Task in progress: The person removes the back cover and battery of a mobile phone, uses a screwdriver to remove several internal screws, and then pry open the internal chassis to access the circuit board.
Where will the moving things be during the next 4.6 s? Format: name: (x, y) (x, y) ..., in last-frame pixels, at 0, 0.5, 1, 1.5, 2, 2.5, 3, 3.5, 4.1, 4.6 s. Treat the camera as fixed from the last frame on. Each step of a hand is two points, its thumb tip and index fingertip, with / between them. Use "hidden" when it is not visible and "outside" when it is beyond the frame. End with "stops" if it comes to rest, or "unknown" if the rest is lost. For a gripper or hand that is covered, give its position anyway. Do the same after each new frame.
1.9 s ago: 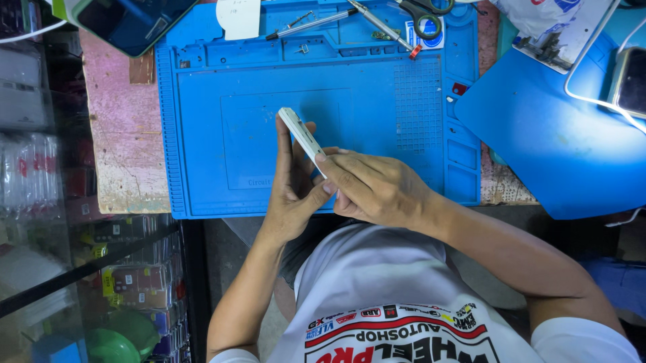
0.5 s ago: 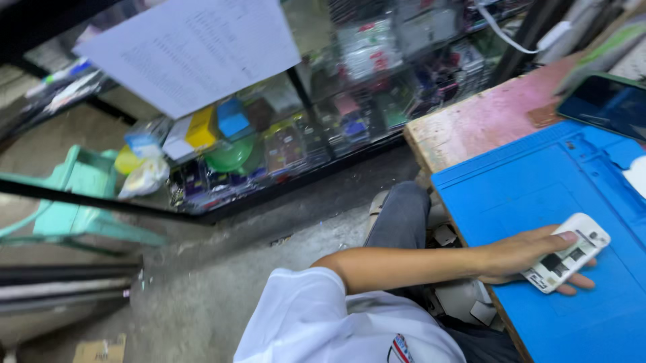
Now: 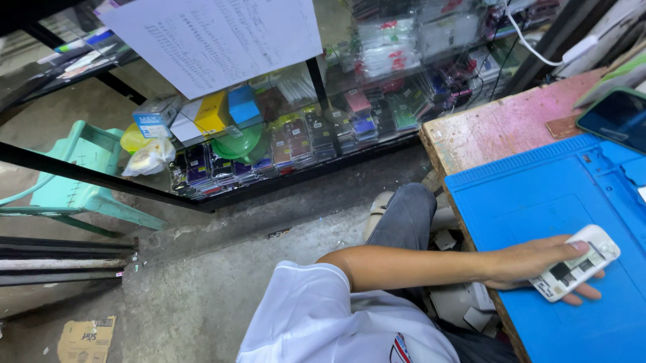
white phone body housing: (575, 263) (556, 277) (543, 274) (536, 244) (541, 249) (552, 251) (536, 250) (529, 252) (531, 257) (543, 250)
silver craft knife: hidden hidden outside (589, 331) hidden hidden hidden hidden (554, 296) (587, 314)
left hand: (583, 242)/(601, 254) (563, 255)/(588, 273) (567, 270)/(566, 240) (566, 231)/(554, 202) (565, 240)/(552, 207) (585, 243)/(569, 208) (564, 242)/(552, 211) (557, 246)/(540, 215) (560, 250)/(545, 219) (557, 256)/(542, 217)

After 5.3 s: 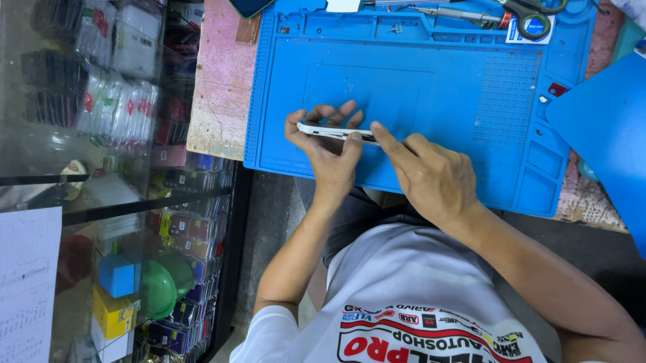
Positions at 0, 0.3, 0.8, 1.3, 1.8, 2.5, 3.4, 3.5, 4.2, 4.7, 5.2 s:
white phone body housing: (338, 133) (342, 121) (372, 120) (381, 114) (369, 135) (352, 104) (379, 84) (394, 93) (395, 105) (390, 116) (396, 141)
white front frame with touch glass: hidden hidden (373, 118) (383, 115) (417, 91) (423, 80) (430, 75) stops
phone circuit board with LCD screen: hidden hidden hidden hidden (377, 131) (353, 104) hidden hidden (405, 105) hidden hidden
silver craft knife: (371, 134) (458, 95) (502, 88) stops
left hand: (358, 134)/(306, 107) (354, 126)/(313, 76) (384, 130)/(359, 68) (398, 130)/(335, 64) (392, 156)/(354, 56) (329, 104)/(368, 74) (366, 110)/(369, 104) (379, 120)/(381, 110) (384, 128)/(389, 117) (403, 134)/(378, 99) (418, 151)/(398, 113)
right hand: (391, 156)/(375, 127) (422, 130)/(428, 86) (397, 137)/(387, 116) (403, 135)/(394, 114) (434, 106)/(420, 100) (466, 71)/(462, 56) (380, 120)/(402, 68) (392, 113)/(413, 66) (408, 116)/(415, 98) (412, 123)/(413, 109) (420, 134)/(417, 117)

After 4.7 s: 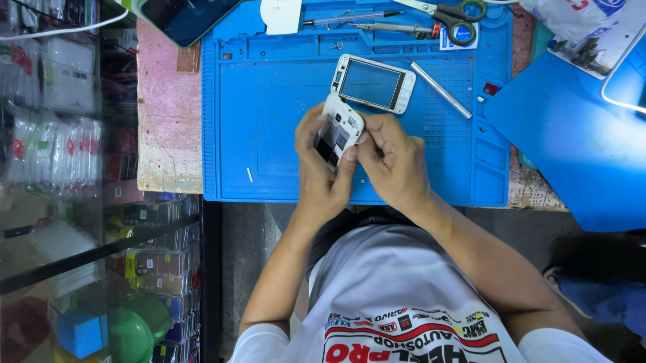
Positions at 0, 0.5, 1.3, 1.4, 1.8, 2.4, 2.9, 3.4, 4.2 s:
white phone body housing: (338, 131) (347, 155) (339, 164) (341, 162) (336, 166) (331, 155) (308, 131) (329, 124) (332, 131)
phone circuit board with LCD screen: hidden hidden (338, 144) (339, 141) (336, 141) (333, 137) (311, 136) (320, 134) (325, 132)
left hand: (353, 147)/(323, 116) (369, 161)/(344, 129) (360, 156)/(332, 147) (365, 161)/(337, 148) (357, 149)/(329, 147) (350, 145)/(323, 140) (303, 103)/(288, 82) (321, 106)/(289, 82) (359, 162)/(288, 83)
right hand: (360, 134)/(359, 122) (370, 145)/(364, 129) (355, 151)/(347, 134) (350, 151)/(346, 139) (347, 126)/(349, 123) (335, 117)/(339, 116) (334, 177)/(321, 120) (346, 172)/(344, 118) (359, 172)/(353, 146)

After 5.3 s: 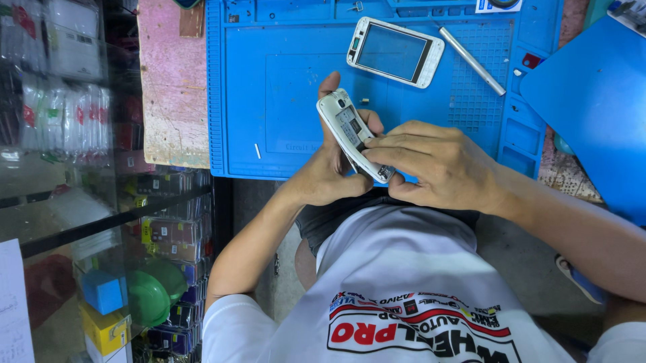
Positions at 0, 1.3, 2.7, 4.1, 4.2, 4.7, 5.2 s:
white phone body housing: (352, 136) (445, 58) (414, 112) (520, 93) (470, 125) (348, 225) hidden
white front frame with touch glass: (395, 52) (395, 52) (395, 52) (398, 41) (405, 89) (332, 222) hidden
phone circuit board with LCD screen: hidden (314, 121) (326, 132) (298, 121) stops
left hand: (369, 181)/(330, 76) (295, 114)/(326, 62) (288, 98)/(338, 76) (371, 73)/outside (366, 121)/(405, 47) (327, 251)/(330, 222) (331, 137)/(333, 124)
right hand: (392, 174)/(370, 153) (466, 78)/(462, 55) (412, 137)/(424, 109) (512, 137)/(576, 92) (485, 161)/(525, 119) (372, 218)/(369, 185) (386, 221)/(386, 191)

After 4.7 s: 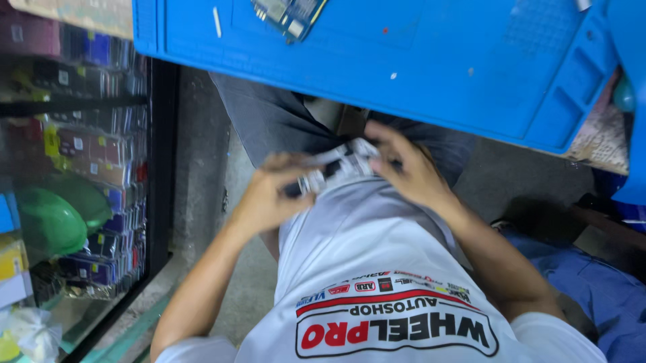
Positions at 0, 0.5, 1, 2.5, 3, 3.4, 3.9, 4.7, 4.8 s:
phone circuit board with LCD screen: (291, 12) (291, 12) (291, 12) (421, 14) (380, 71) (386, 74) (400, 73) (386, 55) (387, 55)
left hand: (314, 195)/(323, 163) (325, 57)/(330, 40) (255, 60)/(251, 2) (405, 12)/outside (392, 64)/(400, 22) (405, 70)/(415, 17) (420, 73)/(446, 11) (393, 73)/outside (394, 77)/outside
right hand: (369, 164)/(372, 125) (380, 169)/(387, 135) (439, 117)/(442, 87) (472, 25)/outside (426, 64)/(454, 7) (422, 46)/(438, 27) (434, 47)/(450, 32) (446, 41)/(452, 17) (450, 37)/(462, 4)

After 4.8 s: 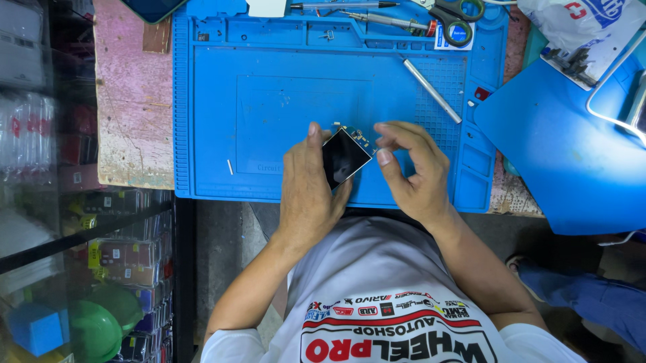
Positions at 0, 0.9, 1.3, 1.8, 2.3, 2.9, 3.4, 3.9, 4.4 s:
phone circuit board with LCD screen: (344, 157) (339, 158) (327, 151) (334, 156) (338, 158) (344, 163) stops
silver craft knife: (432, 90) (432, 90) (393, 139) (391, 160) (391, 160) (379, 149) (373, 154) (374, 155) (384, 157)
left hand: (349, 176)/(311, 127) (348, 186)/(348, 147) (339, 177)/(333, 148) (345, 183)/(341, 160) (346, 184)/(336, 162) (352, 187)/(344, 162) (362, 185)/(353, 161) stops
right hand: (378, 149)/(379, 130) (408, 118)/(419, 98) (409, 148)/(408, 139) (404, 182)/(401, 165) (405, 180)/(402, 162) (390, 171)/(387, 152) (393, 191)/(380, 162) (388, 197)/(379, 165) (401, 186)/(393, 159)

